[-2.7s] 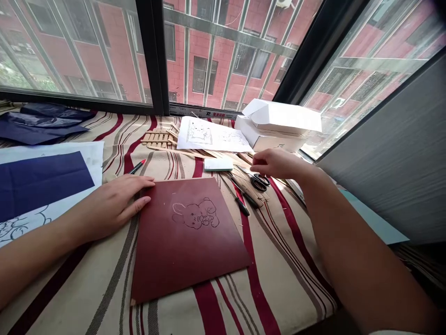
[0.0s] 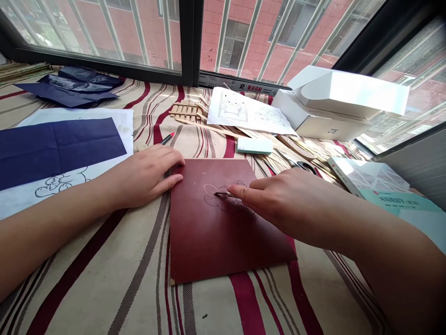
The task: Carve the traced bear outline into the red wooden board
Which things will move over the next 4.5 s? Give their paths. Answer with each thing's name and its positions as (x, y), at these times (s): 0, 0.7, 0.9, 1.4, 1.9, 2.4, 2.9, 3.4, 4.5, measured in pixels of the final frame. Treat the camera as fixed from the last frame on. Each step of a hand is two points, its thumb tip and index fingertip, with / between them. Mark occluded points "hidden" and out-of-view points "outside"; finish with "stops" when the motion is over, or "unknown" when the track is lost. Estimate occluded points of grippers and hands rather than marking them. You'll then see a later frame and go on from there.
wooden-handled carving knife: (231, 195) (226, 190) (225, 193) (225, 192) (225, 193) (224, 189) (224, 189) (235, 190) (225, 191)
left hand: (183, 175)/(182, 170) (183, 174)/(191, 164) stops
right hand: (252, 202)/(236, 201) (251, 195)/(248, 208) (248, 191)/(244, 202) (252, 192)/(246, 199) (247, 193)/(240, 199) (249, 192)/(234, 196) (245, 191)/(233, 195) (247, 193)/(225, 186) (247, 200)/(234, 198)

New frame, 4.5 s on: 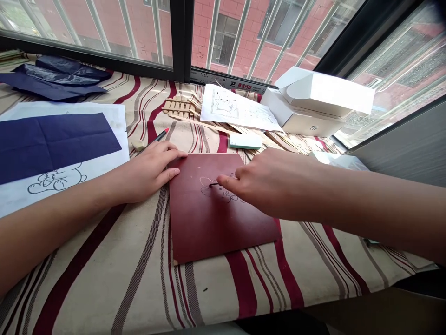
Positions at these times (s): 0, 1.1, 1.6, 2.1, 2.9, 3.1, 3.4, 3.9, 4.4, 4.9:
left hand: (182, 169)/(188, 159) (182, 169)/(187, 159) (181, 169)/(187, 158) (182, 169)/(188, 159) (181, 169)/(188, 160) (181, 169)/(187, 160) (184, 173)/(171, 162) (195, 214)/(159, 206) (196, 216)/(160, 207) (190, 215)/(160, 206)
right hand: (240, 189)/(228, 189) (239, 184)/(221, 182) (243, 180)/(220, 178) (240, 170)/(219, 171) (243, 182)/(219, 180) (243, 183)/(224, 182) (246, 185)/(223, 183) (242, 183)/(225, 181) (240, 179)/(223, 181) (242, 178)/(220, 178)

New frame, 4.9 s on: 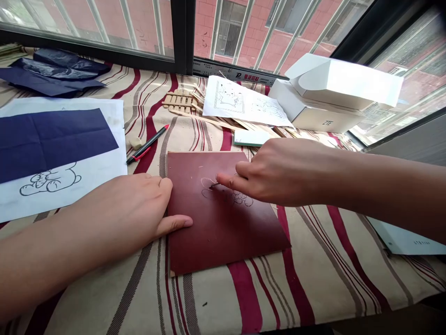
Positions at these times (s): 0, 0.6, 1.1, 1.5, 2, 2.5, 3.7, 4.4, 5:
wooden-handled carving knife: (219, 183) (219, 183) (218, 182) (217, 184) (220, 186) (222, 185) (241, 163) (230, 187) (222, 185)
left hand: (189, 219)/(156, 209) (184, 217)/(156, 209) (181, 219)/(155, 210) (187, 217)/(155, 210) (189, 218)/(153, 212) (189, 217)/(155, 210) (183, 175)/(178, 158) (178, 220)/(144, 215) (181, 220)/(146, 217)
right hand: (246, 179)/(223, 179) (245, 183)/(221, 182) (244, 182)/(223, 181) (243, 183)/(222, 179) (241, 195)/(227, 190) (243, 190)/(230, 193) (243, 172)/(228, 162) (238, 192)/(218, 182) (247, 191)/(225, 191)

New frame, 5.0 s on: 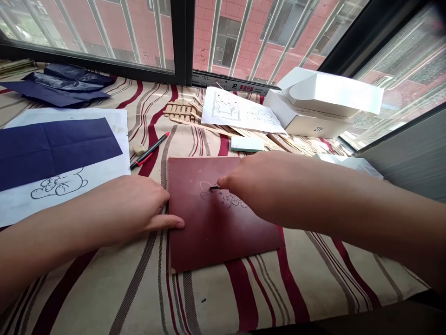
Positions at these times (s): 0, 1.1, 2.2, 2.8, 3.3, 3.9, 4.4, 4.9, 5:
right hand: (244, 192)/(223, 194) (240, 189)/(222, 184) (238, 189)/(224, 185) (238, 189)/(221, 184) (247, 193)/(220, 181) (238, 191)/(219, 186) (239, 193)/(217, 184) (241, 196)/(212, 186) (239, 194)/(219, 186)

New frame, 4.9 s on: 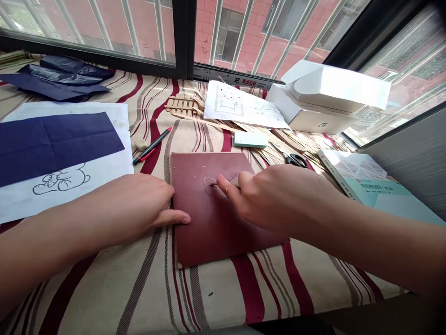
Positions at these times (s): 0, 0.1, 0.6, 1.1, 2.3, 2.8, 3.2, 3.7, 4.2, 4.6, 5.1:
wooden-handled carving knife: (219, 184) (222, 183) (220, 183) (221, 184) (238, 161) (235, 177) (232, 184) (234, 188) (229, 187) stops
right hand: (246, 191)/(216, 182) (244, 189)/(223, 182) (245, 188)/(219, 180) (247, 192)/(220, 179) (241, 167)/(228, 149) (239, 180)/(228, 176) (241, 187)/(222, 180) (243, 190)/(224, 188) (251, 184)/(226, 187) (248, 188)/(235, 195) (248, 190)/(235, 197)

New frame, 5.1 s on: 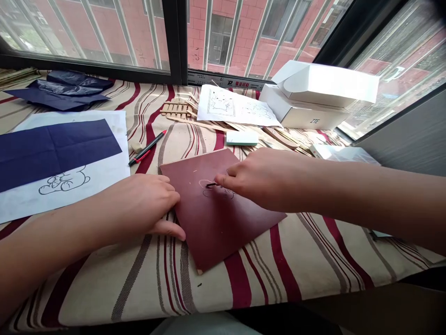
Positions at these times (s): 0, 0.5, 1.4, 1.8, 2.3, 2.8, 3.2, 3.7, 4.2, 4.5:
wooden-handled carving knife: (217, 183) (214, 184) (209, 176) (221, 175) (219, 180) (213, 178) (214, 180) (214, 179) (212, 181) (216, 171)
right hand: (236, 186)/(226, 193) (234, 186)/(222, 187) (228, 183)/(221, 185) (230, 175)/(214, 169) (235, 183)/(216, 180) (231, 181)/(232, 187) (229, 190)/(231, 189) (231, 184)/(222, 186) (233, 184)/(213, 181) (228, 171)/(214, 168)

